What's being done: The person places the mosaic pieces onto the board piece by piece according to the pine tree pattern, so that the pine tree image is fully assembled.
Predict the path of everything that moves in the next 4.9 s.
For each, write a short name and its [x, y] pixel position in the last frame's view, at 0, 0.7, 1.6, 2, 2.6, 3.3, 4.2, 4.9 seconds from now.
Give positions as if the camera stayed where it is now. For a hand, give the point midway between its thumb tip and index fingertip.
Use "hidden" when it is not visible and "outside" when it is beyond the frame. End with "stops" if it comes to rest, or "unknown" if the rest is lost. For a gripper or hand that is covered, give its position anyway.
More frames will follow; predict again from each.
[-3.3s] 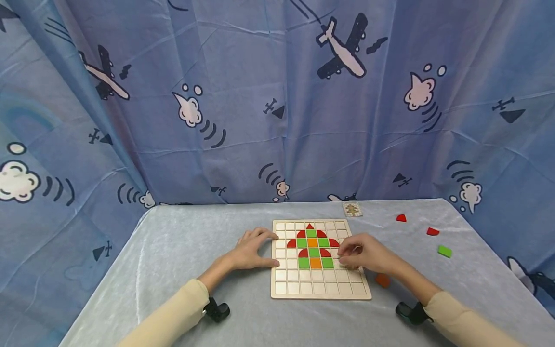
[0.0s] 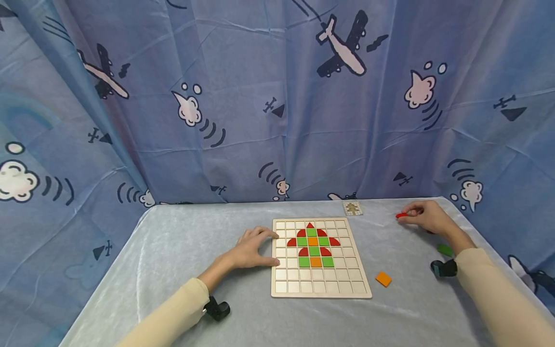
red quarter-circle mosaic tile: [401, 215] [397, 214] [371, 223] [358, 235] [340, 244] [314, 256] [295, 261] [293, 263]
right hand: [408, 217] [403, 217] [378, 223] [365, 234] [350, 242] [323, 253] [305, 257] [303, 259]

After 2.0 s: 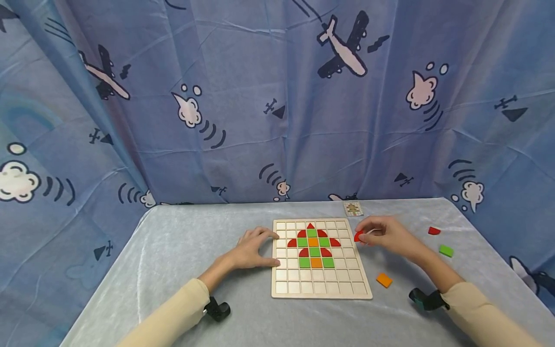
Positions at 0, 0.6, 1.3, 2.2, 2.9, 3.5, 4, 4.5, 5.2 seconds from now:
red quarter-circle mosaic tile: [358, 236] [341, 245] [315, 258] [295, 262] stops
right hand: [366, 235] [350, 243] [324, 254] [305, 258] [304, 260] [304, 260] [313, 255] [340, 251] [392, 242]

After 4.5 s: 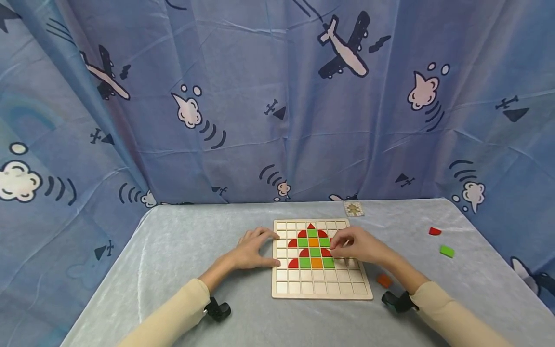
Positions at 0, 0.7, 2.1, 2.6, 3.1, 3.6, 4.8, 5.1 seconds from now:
right hand: [340, 251] [392, 243] [446, 229] [443, 228] [440, 230] [440, 232] [439, 230] [433, 231]

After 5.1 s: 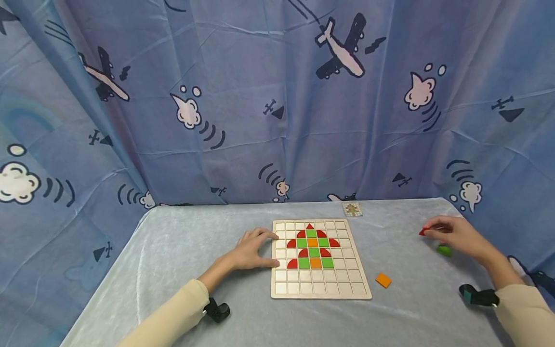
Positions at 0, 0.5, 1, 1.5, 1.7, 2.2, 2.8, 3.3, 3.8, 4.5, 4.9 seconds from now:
red quarter-circle mosaic tile: [423, 231] [414, 234] [405, 234] [390, 237] [384, 239] [374, 242] [367, 242] [360, 241] [348, 245] [340, 260] [339, 263]
right hand: [431, 230] [421, 233] [409, 235] [394, 239] [391, 240] [381, 244] [374, 245] [369, 243] [357, 245] [350, 257] [348, 259]

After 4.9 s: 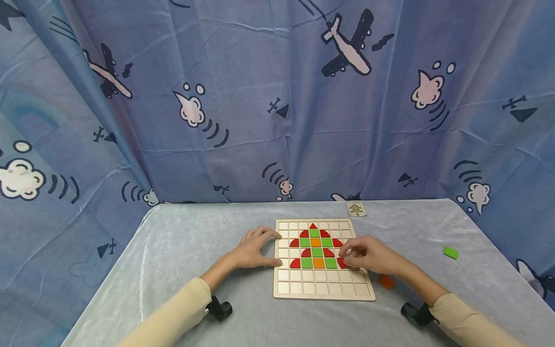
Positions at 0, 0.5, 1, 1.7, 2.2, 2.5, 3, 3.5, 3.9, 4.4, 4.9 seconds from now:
right hand: [352, 259] [352, 262] [353, 263] [352, 264] [352, 263] [361, 261] [379, 265] [401, 265] [427, 258] [455, 251] [459, 251]

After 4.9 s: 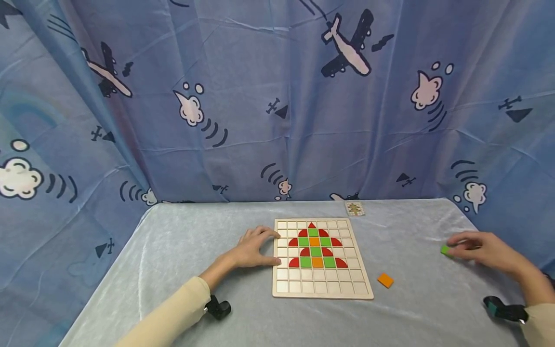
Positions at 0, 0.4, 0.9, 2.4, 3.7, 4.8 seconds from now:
green square mosaic tile: [446, 251] [448, 250] [443, 251] [377, 256] [335, 273] [321, 273]
right hand: [456, 248] [455, 251] [451, 249] [385, 254] [345, 271] [331, 272]

